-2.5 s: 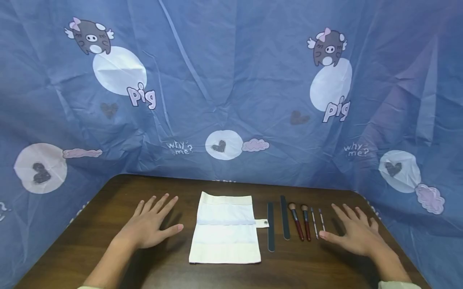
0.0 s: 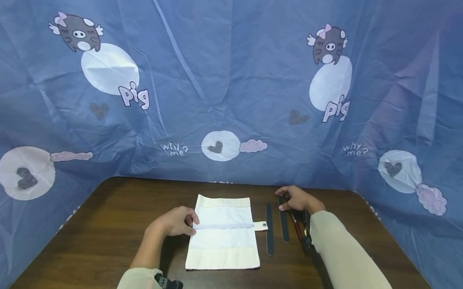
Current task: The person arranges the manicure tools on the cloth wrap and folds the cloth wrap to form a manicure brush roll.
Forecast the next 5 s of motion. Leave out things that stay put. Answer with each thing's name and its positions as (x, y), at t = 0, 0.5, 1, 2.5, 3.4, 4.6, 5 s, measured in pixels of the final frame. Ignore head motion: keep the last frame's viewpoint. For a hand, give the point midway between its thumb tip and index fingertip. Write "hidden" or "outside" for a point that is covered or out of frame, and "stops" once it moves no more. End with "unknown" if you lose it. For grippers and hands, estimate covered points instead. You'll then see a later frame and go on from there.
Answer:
black nail file: (284, 219) (283, 219) (285, 214) (234, 192) (211, 195) (207, 201) (206, 202)
right hand: (273, 199) (274, 198) (274, 186) (234, 163) (216, 168) (214, 178) (212, 182)

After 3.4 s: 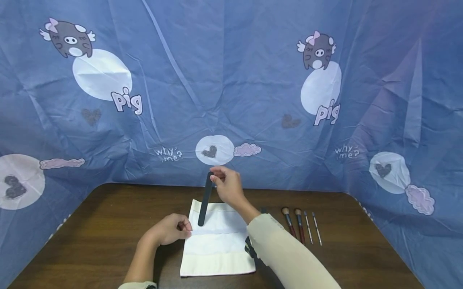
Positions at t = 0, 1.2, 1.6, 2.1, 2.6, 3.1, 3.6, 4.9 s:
black nail file: (205, 199) (202, 205) (200, 206) (201, 209) (198, 213) (197, 215) (195, 221) (191, 231)
right hand: (210, 172) (208, 182) (207, 186) (207, 189) (205, 192) (204, 194) (202, 200) (196, 211)

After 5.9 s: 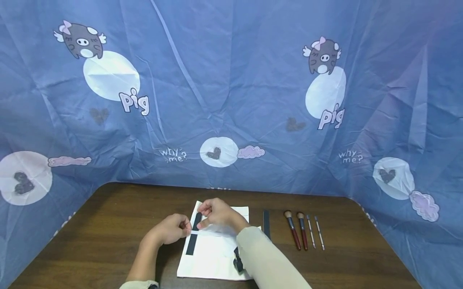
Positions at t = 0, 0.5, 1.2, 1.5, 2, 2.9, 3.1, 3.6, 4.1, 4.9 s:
black nail file: (267, 225) (267, 225) (267, 225) (267, 225) (269, 239) (268, 237) (268, 235) (268, 231) (267, 222) (231, 213)
left hand: (189, 228) (194, 225) (204, 232) stops
right hand: (199, 215) (218, 202) (249, 201) (254, 204) (257, 212) (258, 211) (259, 207) (260, 197) (256, 186) (230, 179)

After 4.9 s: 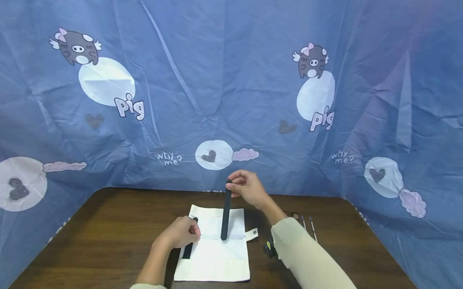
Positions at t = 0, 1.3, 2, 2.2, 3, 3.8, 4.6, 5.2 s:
black nail file: (226, 210) (209, 208) (207, 215) (207, 216) (204, 226) (202, 232) (202, 235) (203, 244)
right hand: (226, 181) (212, 189) (212, 197) (210, 199) (208, 205) (206, 211) (205, 218) (208, 212)

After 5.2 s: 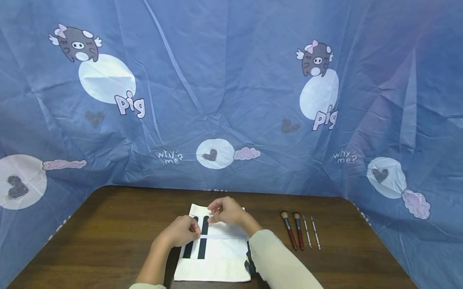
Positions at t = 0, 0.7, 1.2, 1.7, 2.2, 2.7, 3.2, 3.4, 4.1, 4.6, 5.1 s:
red-handled brush: (289, 230) (289, 230) (289, 230) (289, 230) (288, 231) (280, 231) (274, 223) (268, 216) (251, 200) (241, 196) (230, 202)
left hand: (197, 232) (204, 227) (211, 230) stops
right hand: (208, 211) (250, 199) (275, 206) (283, 213) (276, 217) (268, 219) (263, 211) (258, 206) (242, 191) (235, 186) (227, 190)

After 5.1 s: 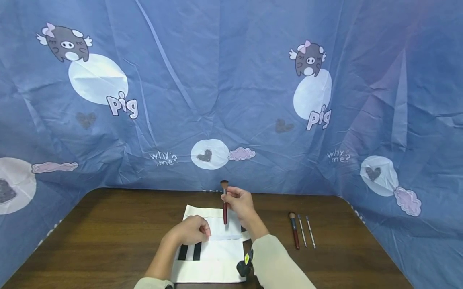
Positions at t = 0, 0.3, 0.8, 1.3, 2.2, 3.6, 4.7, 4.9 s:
red-handled brush: (225, 202) (220, 207) (210, 216) (207, 218) (208, 217) (214, 213) (213, 222) (214, 223)
right hand: (222, 190) (218, 195) (213, 199) (207, 208) (207, 210) (211, 202) (213, 206) (213, 208)

